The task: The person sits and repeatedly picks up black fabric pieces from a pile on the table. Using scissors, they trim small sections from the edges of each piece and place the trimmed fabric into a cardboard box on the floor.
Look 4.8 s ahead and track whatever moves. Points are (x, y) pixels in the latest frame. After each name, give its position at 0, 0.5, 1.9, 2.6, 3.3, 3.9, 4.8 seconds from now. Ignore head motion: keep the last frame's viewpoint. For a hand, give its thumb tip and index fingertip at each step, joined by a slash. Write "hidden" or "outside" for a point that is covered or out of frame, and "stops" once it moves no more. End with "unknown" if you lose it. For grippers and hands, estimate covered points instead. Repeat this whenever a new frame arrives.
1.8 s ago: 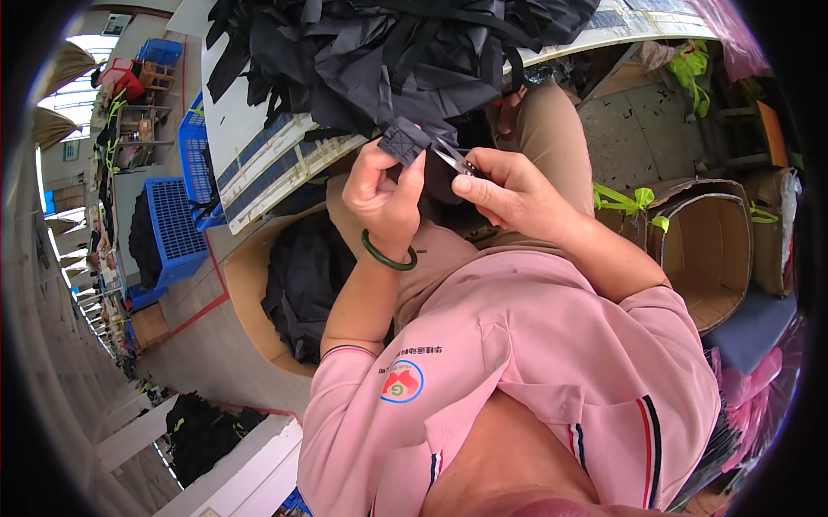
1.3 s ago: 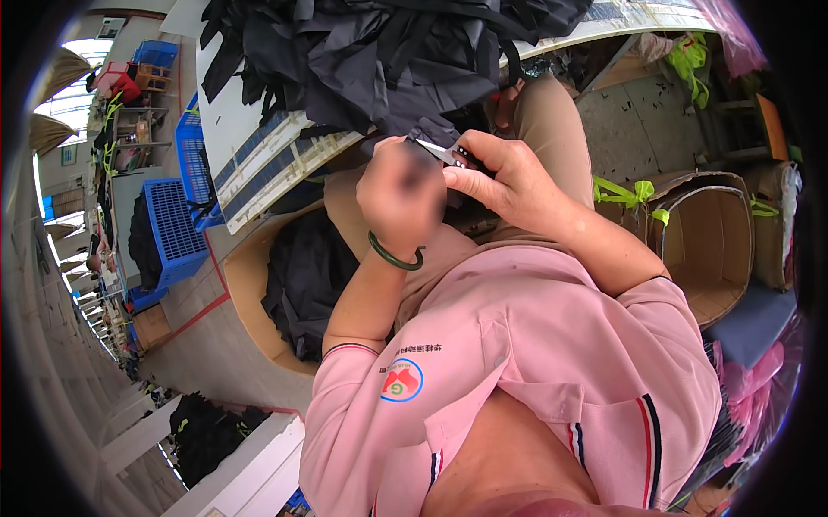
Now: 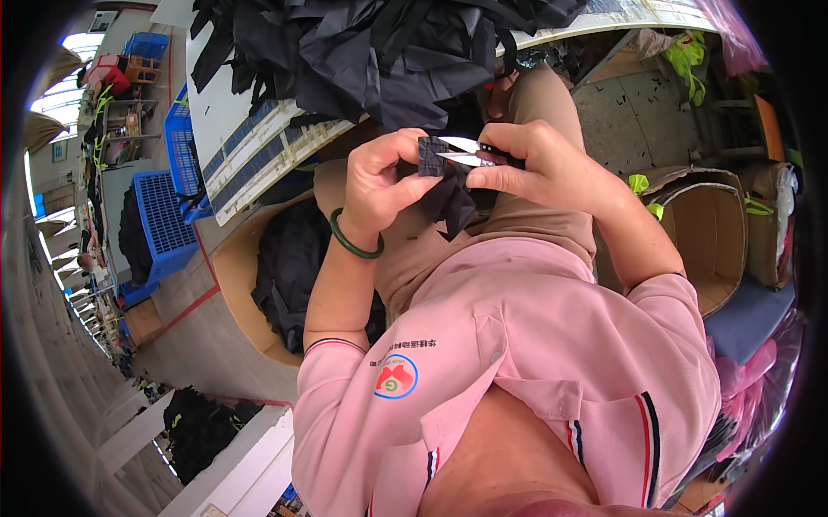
small thread scissors: (481, 154) (487, 156) (489, 158) (492, 163) (489, 197) (479, 201) (471, 158)
black fabric piece: (446, 191) (447, 190) (453, 199) (449, 209) (429, 244) (430, 249) (459, 188)
left hand: (432, 178)/(429, 168) (432, 176)/(431, 169) (446, 188)/(443, 179) (444, 199)/(442, 193) (425, 226)/(440, 220) (435, 228)/(448, 225) (440, 163)/(446, 150)
right hand: (472, 185)/(502, 166) (478, 188)/(502, 168) (482, 187)/(506, 167) (486, 192)/(507, 175) (495, 233)/(500, 202) (483, 232)/(501, 206) (465, 190)/(493, 161)

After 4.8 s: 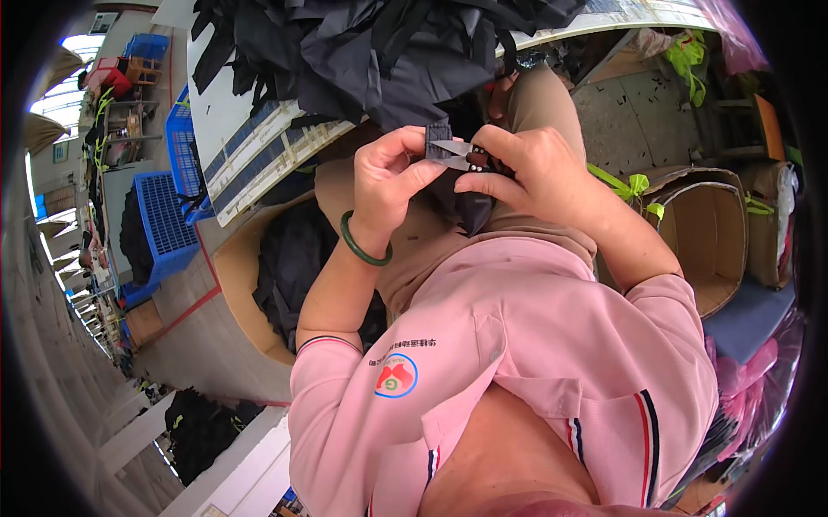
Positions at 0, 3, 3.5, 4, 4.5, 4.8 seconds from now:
small thread scissors: (471, 158) (598, 43) (526, 63) (501, 70) (498, 81) (507, 83)
black fabric piece: hidden (518, 110) (400, 136) (382, 132) (431, 140) (442, 152)
left hand: (440, 162)/(446, 149) (472, 241)/(472, 194) (348, 168)/(347, 84) (308, 133)/(317, 88) (446, 140)/(413, 101) (441, 143)/(422, 123)
right hand: (465, 189)/(493, 160) (551, 37)/(531, 15) (479, 72)/(445, 58) (449, 99)/(468, 92) (447, 121)/(459, 105) (459, 112)/(455, 98)

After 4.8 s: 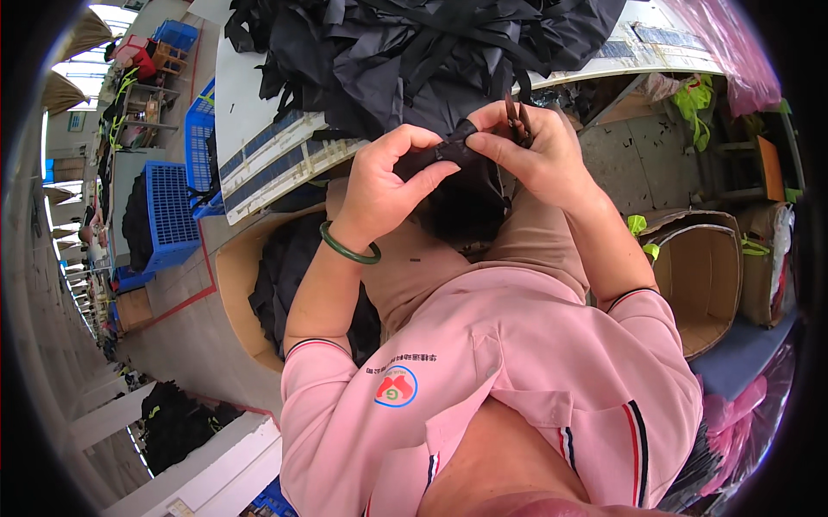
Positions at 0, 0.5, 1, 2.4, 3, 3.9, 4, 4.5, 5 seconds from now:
small thread scissors: (519, 121) (496, 143) (511, 149) (486, 137) (514, 124) (442, 178) (444, 177) (447, 182) (457, 180)
black fabric piece: (455, 178) (443, 181) (452, 215) (468, 200) (446, 180) (440, 162) (441, 163) (443, 166) (448, 166)
left hand: (455, 169)/(440, 150) (444, 176)/(433, 161) (442, 184)/(461, 177) (450, 188)/(448, 176) (437, 179)/(428, 170) (429, 181)/(417, 169) (433, 182)/(420, 170) (434, 183)/(421, 174) (437, 189)/(423, 179)
right hand: (474, 143)/(472, 130) (470, 152)/(467, 125) (460, 182)/(465, 179) (464, 162)/(464, 171) (488, 142)/(486, 132) (432, 204)/(463, 195) stops

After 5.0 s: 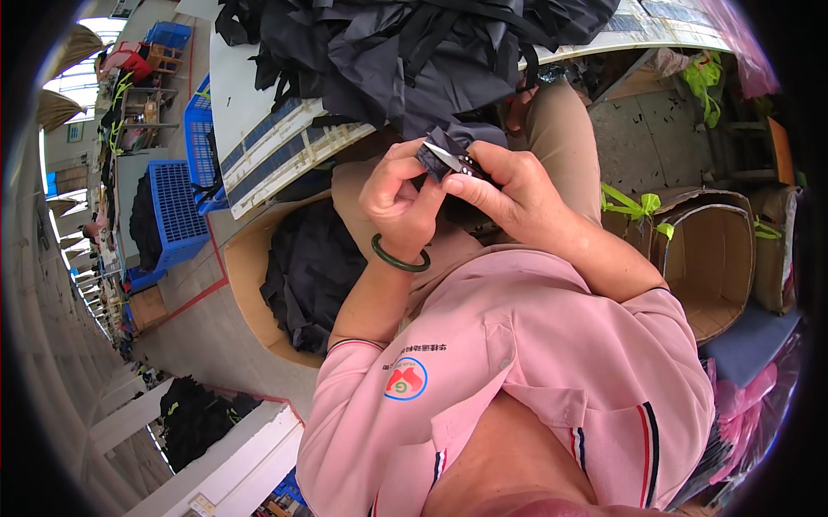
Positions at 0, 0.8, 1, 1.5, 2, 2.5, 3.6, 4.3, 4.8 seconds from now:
small thread scissors: (467, 164) (484, 161) (482, 161) (483, 163) (496, 163) (499, 190) (495, 201) (485, 165) (486, 164)
black fabric piece: (455, 149) (467, 196) (470, 199) (471, 200) (475, 203) (445, 241) (445, 253) (465, 188) (471, 193)
left hand: (445, 173)/(430, 163) (442, 191)/(440, 170) (449, 194)/(450, 171) (453, 195)/(454, 171) (458, 199)/(458, 182) (432, 218)/(446, 210) (447, 235)/(460, 231) (454, 169)/(452, 157) (462, 172)/(458, 161)

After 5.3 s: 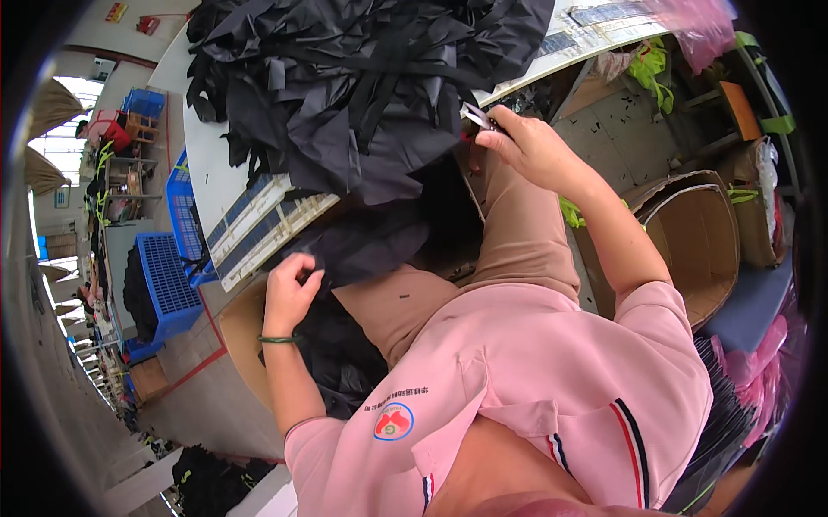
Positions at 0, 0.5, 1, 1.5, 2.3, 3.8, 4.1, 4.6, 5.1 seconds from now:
small thread scissors: (485, 121) (487, 119) (490, 113) (441, 357) hidden (465, 182) (455, 190) (454, 187) (445, 177)
black fabric piece: (362, 248) (347, 374) hidden hidden hidden hidden hidden hidden hidden
black fabric piece: hidden (522, 26) (397, 65) (312, 278) (385, 222) (410, 224) (410, 239) (405, 244) (412, 243)
left hand: (321, 278)/(312, 273) (357, 371)/(354, 374) (297, 252)/(300, 151) (242, 314)/(244, 267) (345, 215)/(365, 199) (423, 232)/(393, 194) (410, 231)/(394, 216) (372, 233)/(379, 227) (404, 225)/(388, 196)
right hand: (482, 140)/(498, 128) (529, 39)/(551, 52) (455, 104)/(451, 73) (384, 352)/(377, 336) (382, 197)/(404, 189) (411, 211)/(419, 161) (421, 214)/(409, 187) (425, 234)/(425, 223) (407, 204)/(413, 195)

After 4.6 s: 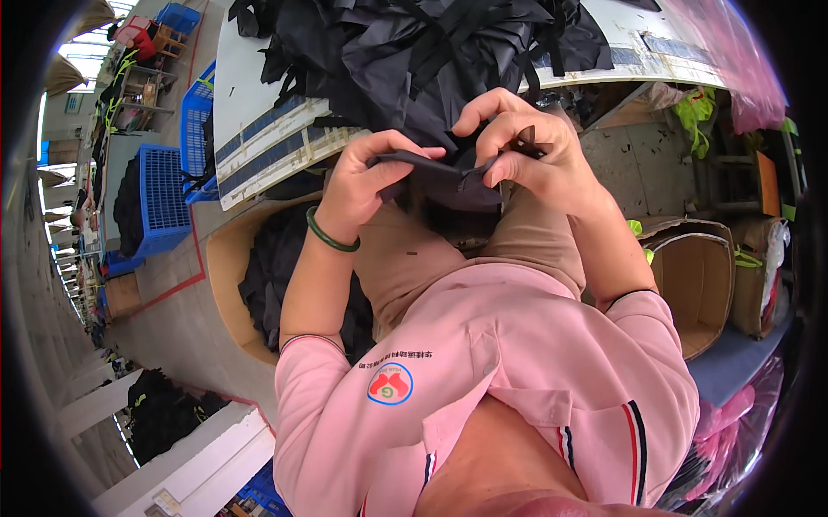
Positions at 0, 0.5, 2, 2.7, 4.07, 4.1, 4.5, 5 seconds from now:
small thread scissors: (525, 143) (515, 132) (480, 169) (467, 169) (490, 177) (489, 177) (501, 179) (500, 212)
black fabric piece: (455, 187) (462, 189) (444, 174) (447, 175) (458, 211) (458, 211) (459, 211) (449, 249)
left hand: (420, 169)/(428, 165) (456, 169)/(446, 136) (429, 159)/(420, 148) (444, 172)/(432, 161) (450, 202)/(450, 190) (450, 203)/(450, 190) (450, 207)/(453, 196) (441, 234)/(451, 230)
right hand: (482, 181)/(487, 170) (470, 147)/(478, 140) (472, 182)/(478, 195) (452, 187)/(470, 193) (486, 208)/(509, 182) (487, 208)/(509, 183) (497, 209)/(514, 190) (505, 250)/(520, 214)

